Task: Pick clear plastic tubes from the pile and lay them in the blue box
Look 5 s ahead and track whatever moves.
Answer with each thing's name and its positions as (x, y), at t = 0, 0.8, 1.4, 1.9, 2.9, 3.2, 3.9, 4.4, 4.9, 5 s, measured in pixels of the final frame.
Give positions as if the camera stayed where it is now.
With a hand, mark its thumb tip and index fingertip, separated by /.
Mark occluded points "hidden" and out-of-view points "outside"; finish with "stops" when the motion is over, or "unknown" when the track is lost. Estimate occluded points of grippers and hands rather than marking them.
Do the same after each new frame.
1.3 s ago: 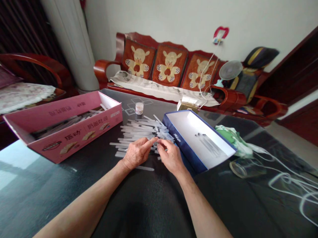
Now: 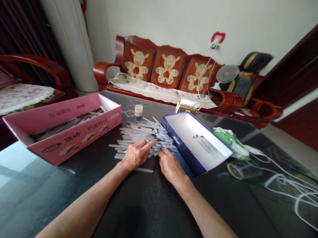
left hand: (147, 149)/(155, 142) (147, 147)/(154, 141) (144, 151)/(150, 146) (148, 147)/(152, 139) (151, 148)/(153, 145) (151, 147)/(154, 143) (152, 146)/(156, 142) (154, 144)/(157, 143) stops
right hand: (163, 157)/(159, 158) (148, 162)/(143, 162) (153, 156)/(147, 156) (155, 154)/(149, 151) (158, 148)/(156, 144) (158, 147)/(156, 145) (158, 147)/(156, 144) (159, 145)/(158, 143) stops

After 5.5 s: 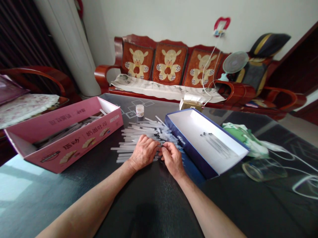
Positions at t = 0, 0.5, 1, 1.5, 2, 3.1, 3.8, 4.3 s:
clear plastic pen tube: (160, 145) (160, 145) (160, 145) (161, 146) (162, 147) (155, 140) (154, 136) (144, 132)
small clear pen cap: hidden hidden hidden hidden hidden hidden (162, 162) (165, 144)
left hand: (157, 147)/(160, 146) (158, 148)/(160, 147) (158, 148)/(160, 146) (158, 150)/(161, 147) (159, 152)/(163, 149) (154, 143)/(153, 141) (153, 143)/(156, 135) (145, 135)/(147, 131)
right hand: (162, 147)/(162, 146) (163, 147)/(162, 148) (163, 147)/(162, 147) (164, 149)/(162, 150) (165, 149)/(163, 155) (172, 145)/(164, 152) (161, 163)/(161, 163) (166, 146)/(164, 147)

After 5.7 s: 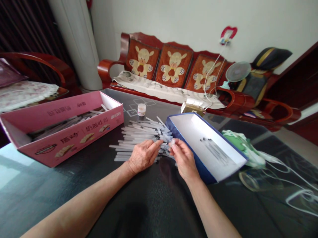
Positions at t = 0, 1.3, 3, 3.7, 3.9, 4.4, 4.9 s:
clear plastic pen tube: (164, 142) (161, 149) (213, 145) (216, 150) stops
left hand: (158, 149)/(162, 142) (159, 151)/(157, 153) (151, 144)/(157, 135) (150, 144)/(156, 136) (150, 143)/(155, 135) (148, 142)/(154, 134) (150, 143)/(155, 136)
right hand: (173, 145)/(172, 141) (166, 149)/(165, 144) (207, 150)/(207, 150) (176, 158)/(174, 160) (174, 154)/(170, 153) (168, 156)/(166, 156) (175, 151)/(173, 153)

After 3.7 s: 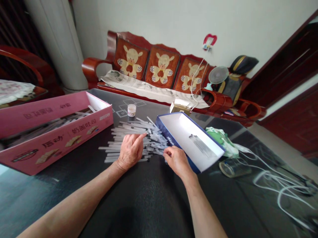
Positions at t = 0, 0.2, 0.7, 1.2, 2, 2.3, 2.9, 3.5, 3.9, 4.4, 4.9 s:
clear plastic pen tube: (141, 160) (141, 160) (141, 160) (141, 160) (141, 160) (144, 161) (145, 155) (130, 135) (130, 134) (136, 134) (151, 141)
left hand: (141, 143)/(146, 135) (140, 143)/(145, 135) (139, 141)/(144, 134) (140, 142)/(146, 136) (147, 146)/(147, 146) (143, 159)/(140, 158) (142, 156)/(141, 157) (125, 130)/(124, 127) (125, 129)/(122, 127) (130, 129)/(126, 128) (145, 145)/(149, 141)
right hand: (166, 155)/(164, 157) (164, 151)/(161, 151) (158, 153)/(156, 154) (164, 149)/(163, 151) (163, 147)/(161, 150) (170, 143)/(165, 141) (164, 142)/(160, 138) (171, 143)/(168, 142) (170, 145)/(166, 145) (172, 144)/(167, 142) (167, 138)/(167, 139)

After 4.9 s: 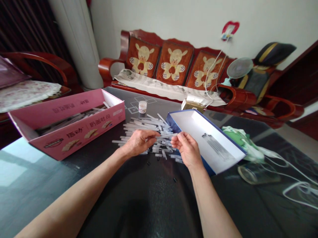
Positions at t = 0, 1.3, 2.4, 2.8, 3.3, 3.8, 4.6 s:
left hand: (156, 140)/(160, 138) (157, 142)/(159, 138) (158, 145)/(161, 142) (160, 146)/(161, 143) (160, 147)/(162, 143) stops
right hand: (179, 135)/(178, 136) (166, 140)/(164, 138) (164, 142)/(163, 145) (164, 142)/(163, 144) (165, 142)/(164, 148) (166, 141)/(165, 150) (165, 140)/(164, 151)

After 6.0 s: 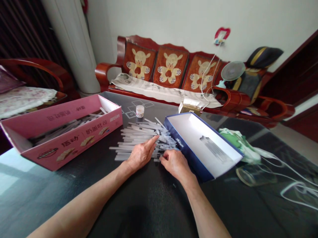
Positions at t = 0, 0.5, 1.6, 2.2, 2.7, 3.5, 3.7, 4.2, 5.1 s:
clear plastic pen tube: (155, 139) (157, 142) (158, 147) (159, 146) (170, 143) (209, 143) (209, 144) (212, 148) (212, 148)
small clear pen cap: (160, 159) (165, 145) (163, 144) (162, 144) hidden hidden hidden hidden hidden
left hand: (155, 145)/(158, 136) (155, 148)/(159, 141) (157, 150)/(156, 155) (157, 149)/(156, 154) (153, 145)/(156, 140) (152, 147)/(157, 138) (151, 146)/(157, 138) (135, 131)/(137, 125) (137, 130)/(138, 124)
right hand: (162, 157)/(163, 161) (165, 146)/(165, 149) (164, 144)/(162, 142) (163, 144)/(162, 142) (169, 142)/(168, 139) (213, 151)/(209, 153) (211, 152)/(209, 151) (178, 144)/(177, 146) (145, 163)/(143, 163)

